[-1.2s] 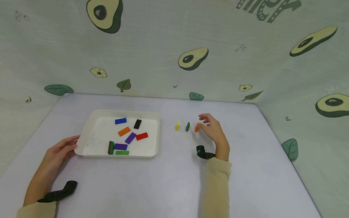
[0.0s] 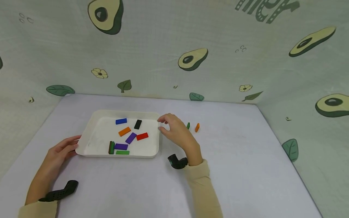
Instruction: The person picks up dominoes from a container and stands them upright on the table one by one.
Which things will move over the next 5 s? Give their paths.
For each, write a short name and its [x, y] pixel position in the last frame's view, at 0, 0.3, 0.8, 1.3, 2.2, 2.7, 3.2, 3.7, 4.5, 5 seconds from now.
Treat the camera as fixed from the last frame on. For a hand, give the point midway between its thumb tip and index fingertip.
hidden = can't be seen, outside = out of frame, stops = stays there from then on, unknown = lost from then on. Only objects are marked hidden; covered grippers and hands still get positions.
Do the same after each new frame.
red domino: [142, 136] [142, 136] [140, 137] [139, 138] [140, 144] [142, 143] [148, 134] [167, 121] [210, 119] [210, 125]
right hand: [158, 126] [148, 133] [139, 142] [138, 142] [139, 146] [139, 145] [144, 136] [166, 122] [211, 117] [212, 125]

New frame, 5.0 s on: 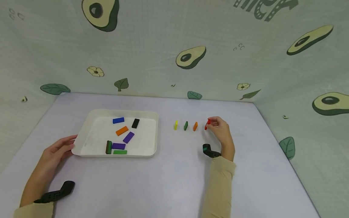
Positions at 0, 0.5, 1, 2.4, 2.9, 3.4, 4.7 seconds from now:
right hand: [210, 123] [207, 125] [208, 126] [207, 126] [208, 121] [191, 115] [137, 136]

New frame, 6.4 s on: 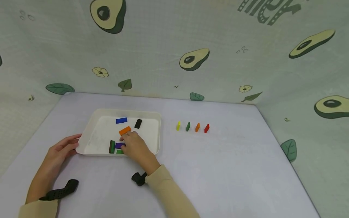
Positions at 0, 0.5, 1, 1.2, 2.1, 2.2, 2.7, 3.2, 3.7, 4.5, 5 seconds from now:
purple domino: [120, 145] [120, 145] [121, 144] [121, 144] [124, 140] [125, 138] [138, 131] [152, 131] [176, 127] [208, 123] [219, 125]
right hand: [120, 145] [120, 147] [121, 147] [121, 147] [124, 139] [124, 137] [132, 132] [149, 129] [176, 126] [212, 120] [224, 121]

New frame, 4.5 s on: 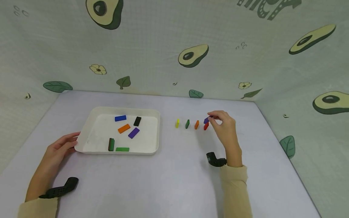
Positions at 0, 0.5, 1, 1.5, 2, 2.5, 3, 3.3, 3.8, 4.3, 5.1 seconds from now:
purple domino: [207, 120] [219, 122] [217, 126] stops
right hand: [211, 117] [223, 119] [220, 123] [218, 124] [217, 124] [217, 124] [217, 124] [217, 124] [218, 120] [206, 118] [162, 132]

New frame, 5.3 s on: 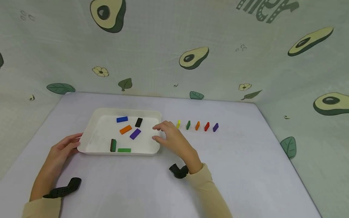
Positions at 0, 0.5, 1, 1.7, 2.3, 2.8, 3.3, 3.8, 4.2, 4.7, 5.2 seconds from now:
light green domino: [124, 150] [124, 150] [124, 150] [123, 150] [126, 146] [128, 144] [127, 146] [130, 144] [131, 143] [133, 140] [140, 133]
right hand: [153, 135] [133, 142] [123, 146] [122, 149] [124, 146] [125, 147] [126, 148] [129, 148] [130, 146] [132, 143] [139, 135]

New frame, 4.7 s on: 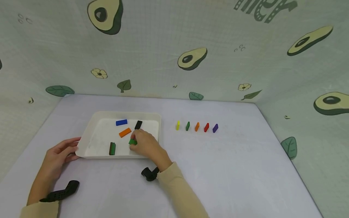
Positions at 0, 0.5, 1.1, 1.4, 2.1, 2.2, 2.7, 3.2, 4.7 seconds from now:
light green domino: [133, 142] [139, 135] [158, 132] [175, 129] [211, 121] [216, 120] [235, 122] [230, 128] [225, 128]
right hand: [131, 144] [138, 137] [159, 132] [177, 130] [216, 119] [220, 118] [240, 119] [237, 125] [230, 128]

